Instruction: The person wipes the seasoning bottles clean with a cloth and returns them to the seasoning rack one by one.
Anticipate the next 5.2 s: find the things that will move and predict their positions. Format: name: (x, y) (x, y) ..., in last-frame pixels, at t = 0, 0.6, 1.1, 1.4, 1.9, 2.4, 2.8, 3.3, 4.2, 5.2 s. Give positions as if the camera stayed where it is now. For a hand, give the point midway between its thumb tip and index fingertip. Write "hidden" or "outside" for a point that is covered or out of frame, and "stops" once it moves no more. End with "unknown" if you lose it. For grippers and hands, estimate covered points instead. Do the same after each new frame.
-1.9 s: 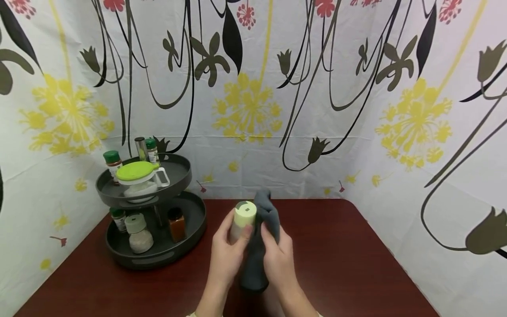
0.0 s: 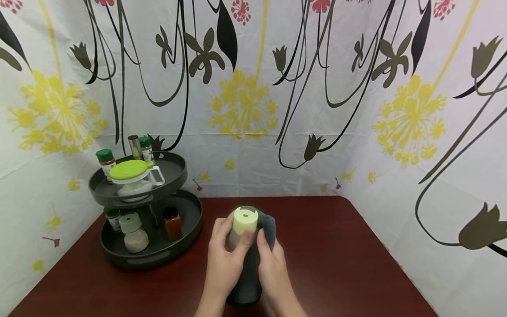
dark gray and pink cloth: (252, 258) (260, 246) (256, 246) (249, 254) (249, 254) (251, 257) (254, 245) (256, 245) (255, 264) (256, 259)
right hand: (263, 220) (266, 214) (265, 214) (259, 220) (259, 220) (260, 225) (261, 224) (264, 223) (264, 232) (265, 229)

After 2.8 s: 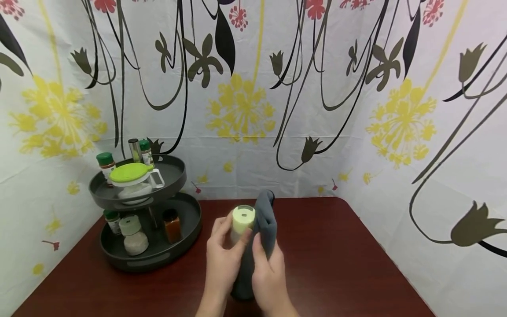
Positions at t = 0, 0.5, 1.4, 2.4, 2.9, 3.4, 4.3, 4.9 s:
white seasoning shaker with pale green cap: (242, 225) (244, 225) (245, 231) (245, 232) (247, 228) (246, 227) (250, 228) (258, 230)
dark gray and pink cloth: (253, 245) (255, 245) (254, 264) (255, 259) (258, 251) (257, 252) (264, 247) (270, 246)
left hand: (249, 216) (252, 216) (250, 222) (255, 226) (255, 220) (253, 218) (256, 219) (265, 221)
right hand: (260, 224) (263, 223) (263, 232) (263, 229) (267, 225) (266, 226) (272, 220) (280, 220)

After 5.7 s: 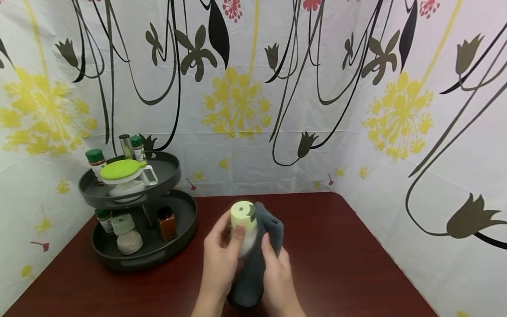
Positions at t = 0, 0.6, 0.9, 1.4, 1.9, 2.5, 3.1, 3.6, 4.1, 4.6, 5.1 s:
white seasoning shaker with pale green cap: (244, 225) (243, 225) (256, 227) (236, 227) (249, 228) (248, 232) (241, 232) (237, 227) (242, 226) (246, 232) (247, 205)
dark gray and pink cloth: (255, 255) (256, 257) (269, 239) (250, 267) (262, 255) (261, 265) (257, 258) (250, 258) (254, 257) (256, 261) (258, 228)
left hand: (248, 212) (248, 212) (259, 218) (239, 210) (252, 218) (251, 221) (242, 223) (239, 220) (244, 221) (246, 223) (248, 201)
right hand: (265, 226) (267, 226) (278, 210) (258, 237) (268, 219) (268, 224) (259, 221) (258, 219) (261, 223) (263, 224) (264, 197)

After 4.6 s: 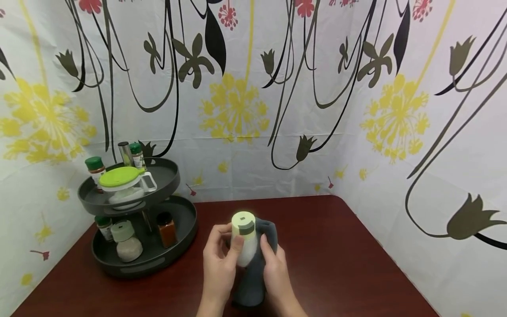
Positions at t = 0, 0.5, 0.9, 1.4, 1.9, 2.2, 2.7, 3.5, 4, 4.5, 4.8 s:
white seasoning shaker with pale green cap: (245, 237) (245, 209) (251, 197) (252, 196) (251, 197) (246, 196) (242, 198) (246, 219) stops
dark gray and pink cloth: (255, 266) (256, 233) (258, 214) (261, 214) (262, 215) (260, 218) (255, 216) (257, 244) (257, 245) (255, 247) (254, 238)
left hand: (245, 228) (246, 206) (252, 195) (254, 191) (254, 191) (246, 186) (249, 191) (250, 208) (248, 209) (247, 209) (250, 213)
right hand: (261, 229) (262, 201) (266, 186) (269, 184) (268, 184) (266, 187) (263, 190) (266, 206) (264, 210) stops

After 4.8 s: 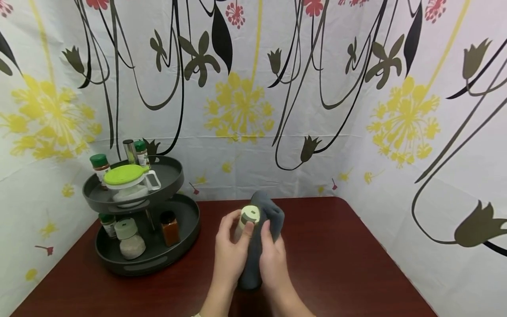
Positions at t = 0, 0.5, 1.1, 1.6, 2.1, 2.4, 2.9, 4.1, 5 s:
dark gray and pink cloth: (257, 240) (260, 239) (257, 248) (252, 255) (254, 266) (262, 241) (259, 239) (255, 240) (269, 237)
left hand: (254, 214) (258, 215) (258, 216) (243, 208) (252, 211) (257, 211) (252, 210) (252, 208) (260, 214)
right hand: (268, 212) (269, 211) (267, 212) (261, 222) (260, 228) (272, 208) (268, 207) (264, 216) (271, 206)

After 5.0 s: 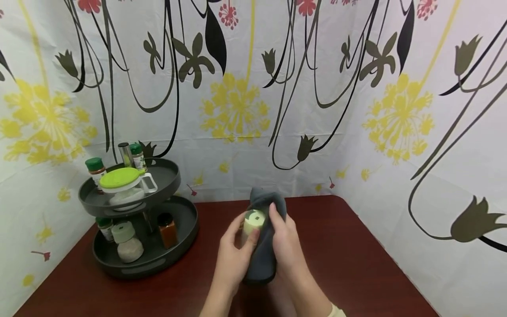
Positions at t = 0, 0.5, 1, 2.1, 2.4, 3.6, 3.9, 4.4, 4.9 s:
white seasoning shaker with pale green cap: (253, 225) (253, 224) (227, 222) (189, 210) (188, 209) (184, 206) stops
dark gray and pink cloth: (265, 237) (263, 239) (263, 253) (273, 260) (275, 253) (273, 265) (271, 272) (263, 249) (259, 253)
left hand: (257, 215) (256, 215) (225, 208) (195, 203) (192, 185) (255, 236) (260, 231) (263, 208) (268, 215)
right hand: (267, 206) (269, 206) (274, 222) (285, 229) (287, 224) (284, 238) (285, 246) (277, 237) (281, 231)

